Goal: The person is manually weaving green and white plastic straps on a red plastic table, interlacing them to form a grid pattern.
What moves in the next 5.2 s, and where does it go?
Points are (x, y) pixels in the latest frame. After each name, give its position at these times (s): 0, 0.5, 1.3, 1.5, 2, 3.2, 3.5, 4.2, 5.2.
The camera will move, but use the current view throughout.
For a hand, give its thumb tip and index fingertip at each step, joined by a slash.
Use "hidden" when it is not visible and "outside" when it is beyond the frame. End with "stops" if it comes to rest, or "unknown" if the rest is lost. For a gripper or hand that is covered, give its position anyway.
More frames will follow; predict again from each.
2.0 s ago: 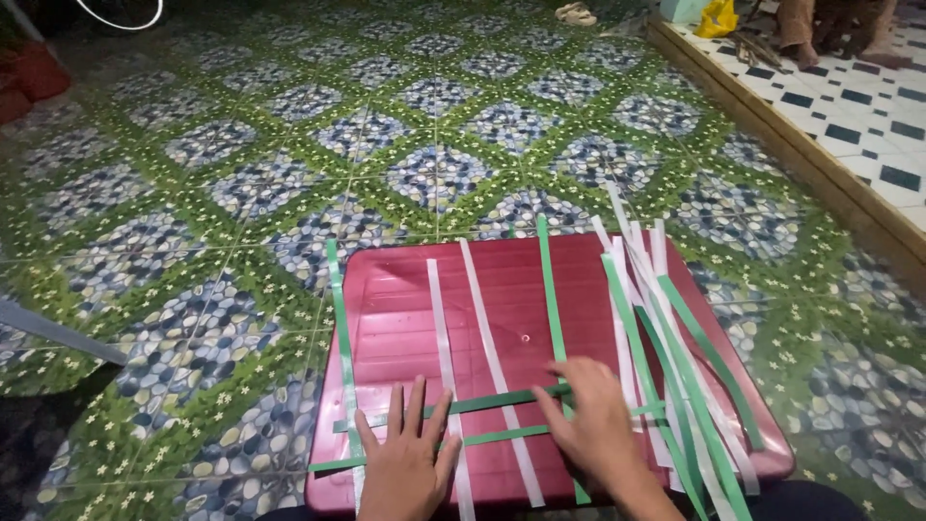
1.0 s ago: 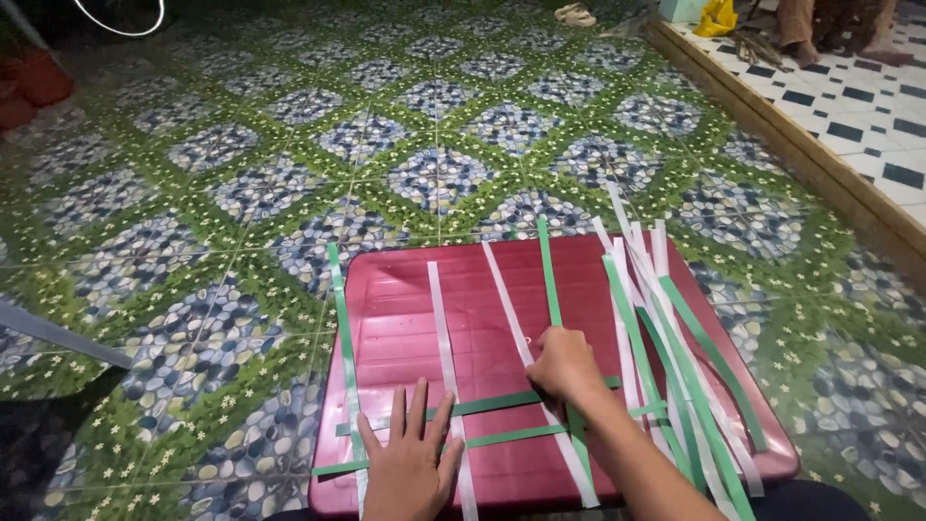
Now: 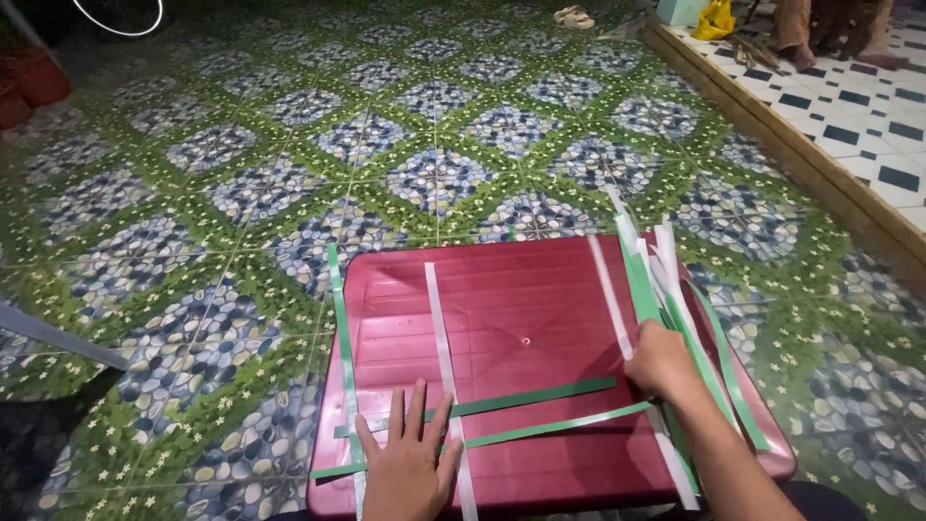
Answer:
white plastic strap: (634, 368) (624, 374) (630, 361) (631, 354) (552, 374) (451, 384) (435, 386) (477, 383) (474, 383)
white plastic strap: (449, 389) (449, 389) (449, 389) (449, 389) (449, 389) (449, 389) (422, 395) stops
right hand: (642, 360)/(638, 348) (638, 374)/(641, 363) (677, 459)/(684, 436) (686, 452)/(686, 436) (586, 483)/(586, 447) (459, 501)/(462, 461) (456, 502)/(445, 467) (492, 490)/(495, 461) (661, 441)/(670, 412)

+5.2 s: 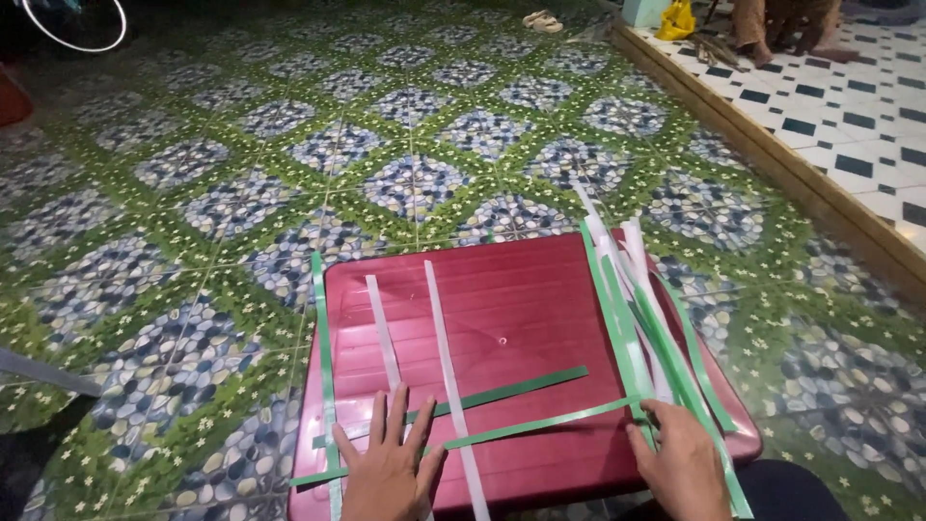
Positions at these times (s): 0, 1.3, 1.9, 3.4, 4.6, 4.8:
green plastic strap: (624, 362) (594, 367) (589, 367) (533, 370) (540, 374) (540, 374)
right hand: (636, 432)/(644, 404) (614, 444)/(615, 411) (609, 426)/(604, 401) (563, 438)/(554, 410) (580, 405)/(561, 374) (579, 402)/(569, 384)

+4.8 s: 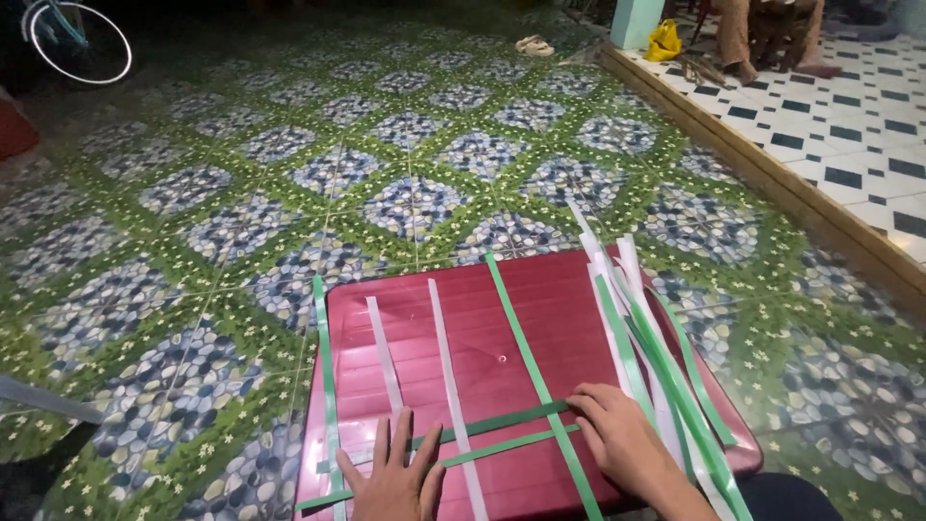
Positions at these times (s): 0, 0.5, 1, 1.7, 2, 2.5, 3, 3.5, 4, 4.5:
green plastic strap: (541, 389) (541, 389) (514, 394) (503, 392) stops
green plastic strap: (330, 410) (330, 410) (330, 410) (330, 410) (330, 410) (330, 410) (330, 410) (330, 410) (330, 410) (361, 416)
left hand: (443, 462)/(440, 421) (444, 462)/(442, 428) (430, 492)/(443, 431) (431, 460)/(408, 414) (416, 472)/(395, 429) (416, 466)/(377, 420) (382, 469)/(357, 456) (333, 464)/(297, 432) outside (380, 520)/(364, 491)
right hand: (579, 416)/(568, 399) (570, 433)/(568, 422) (521, 484)/(516, 469) (530, 452)/(520, 422) (541, 440)/(526, 419) (475, 483)/(468, 432) (415, 501)/(413, 453) (404, 482)/(394, 451) (349, 499)/(327, 461) (368, 490)/(337, 452)

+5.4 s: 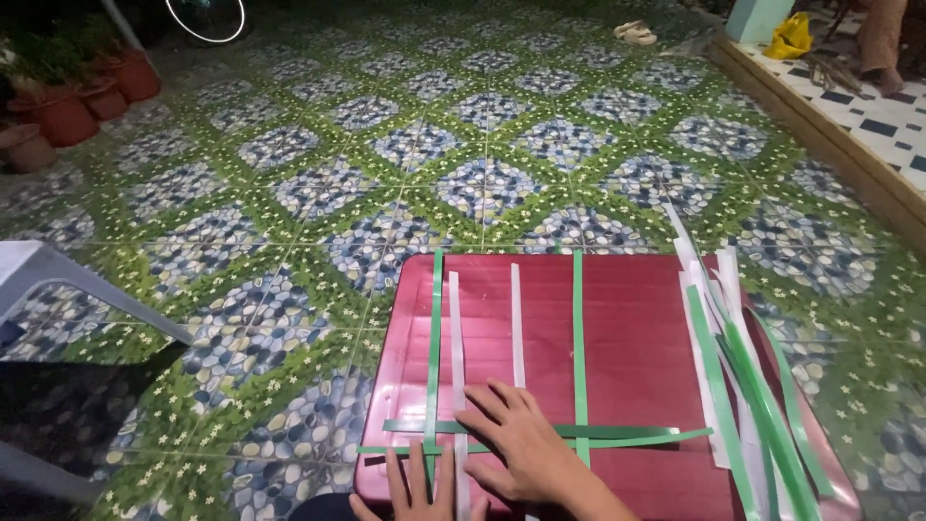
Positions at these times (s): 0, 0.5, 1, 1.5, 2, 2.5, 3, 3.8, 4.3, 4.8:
white plastic strap: (521, 388) (521, 388) (529, 391) (529, 389) (534, 387) (545, 394) stops
white plastic strap: (460, 399) (474, 398) (474, 400) (474, 400) (482, 396) (492, 401) stops
dark green plastic strap: (531, 430) (531, 430) (531, 430) (531, 430) (531, 430) (531, 430) (531, 430) (531, 430) (558, 426) (548, 425)
left hand: (480, 480)/(447, 438) (482, 482)/(445, 439) (495, 495)/(454, 441) (504, 487)/(464, 439) (492, 488)/(453, 430) (503, 475)/(467, 422) stops
right hand: (467, 464)/(456, 416) (476, 469)/(470, 412) (513, 455)/(502, 399) (506, 460)/(485, 400) (482, 470)/(469, 412) (527, 474)/(520, 391) (585, 483)/(583, 402) (647, 473)/(638, 453) (647, 454)/(644, 438) (710, 439)/(713, 419)

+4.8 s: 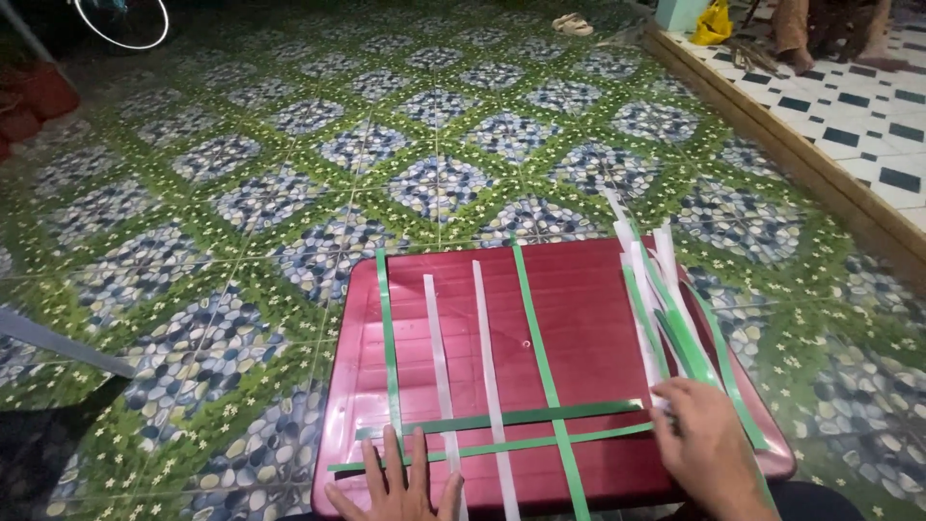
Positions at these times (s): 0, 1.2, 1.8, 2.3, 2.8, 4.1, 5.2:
white plastic strap: (492, 389) (492, 389) (496, 378) (472, 391) stops
green plastic strap: (548, 382) (548, 382) (548, 382) (548, 382) (548, 382) (548, 382) (577, 377)
dark green plastic strap: hidden (673, 378) (650, 393) (617, 385) (581, 390) (510, 379) (493, 378)
left hand: (459, 472)/(416, 427) (536, 396)/(515, 349) (472, 401)/(491, 350) (429, 401)/(435, 349) (413, 416)/(422, 375) (462, 380)/(456, 357) (535, 402)/(486, 358)
right hand: (652, 412)/(653, 393) (637, 363)/(620, 355) (602, 373)/(586, 363) (562, 373)/(541, 359) (539, 377)/(513, 375) (567, 377)/(563, 349) (574, 388)/(586, 380)

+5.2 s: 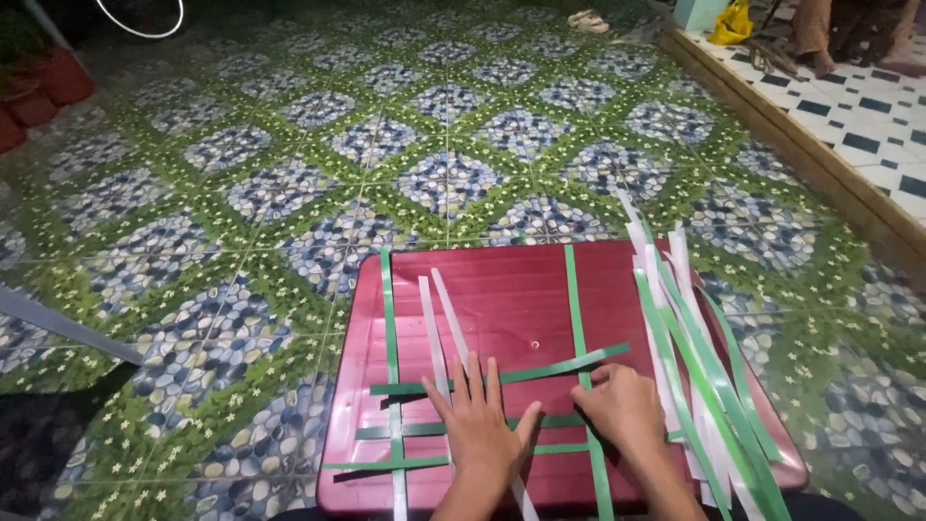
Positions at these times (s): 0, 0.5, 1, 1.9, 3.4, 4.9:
green plastic strap: (584, 381) (584, 380) (598, 371) (604, 364) (580, 373) (585, 374)
green plastic strap: (394, 385) (394, 385) (394, 385) (394, 385) (394, 385) (413, 384)
dark green plastic strap: (503, 378) (503, 378) (503, 378) (503, 378) (471, 387) (514, 380)
thin green plastic strap: (501, 453) (501, 453) (501, 453) (501, 453) (501, 453) (541, 456)
left hand: (541, 405)/(493, 358) (536, 402)/(493, 357) (536, 402)/(482, 358) (563, 386)/(535, 336) (553, 390)/(515, 344) (435, 447)/(396, 412)
right hand: (582, 392)/(593, 384) (577, 381)/(592, 383) (599, 377)/(603, 384) (603, 371)/(604, 374) (595, 401)/(596, 383) (494, 416)/(481, 392)

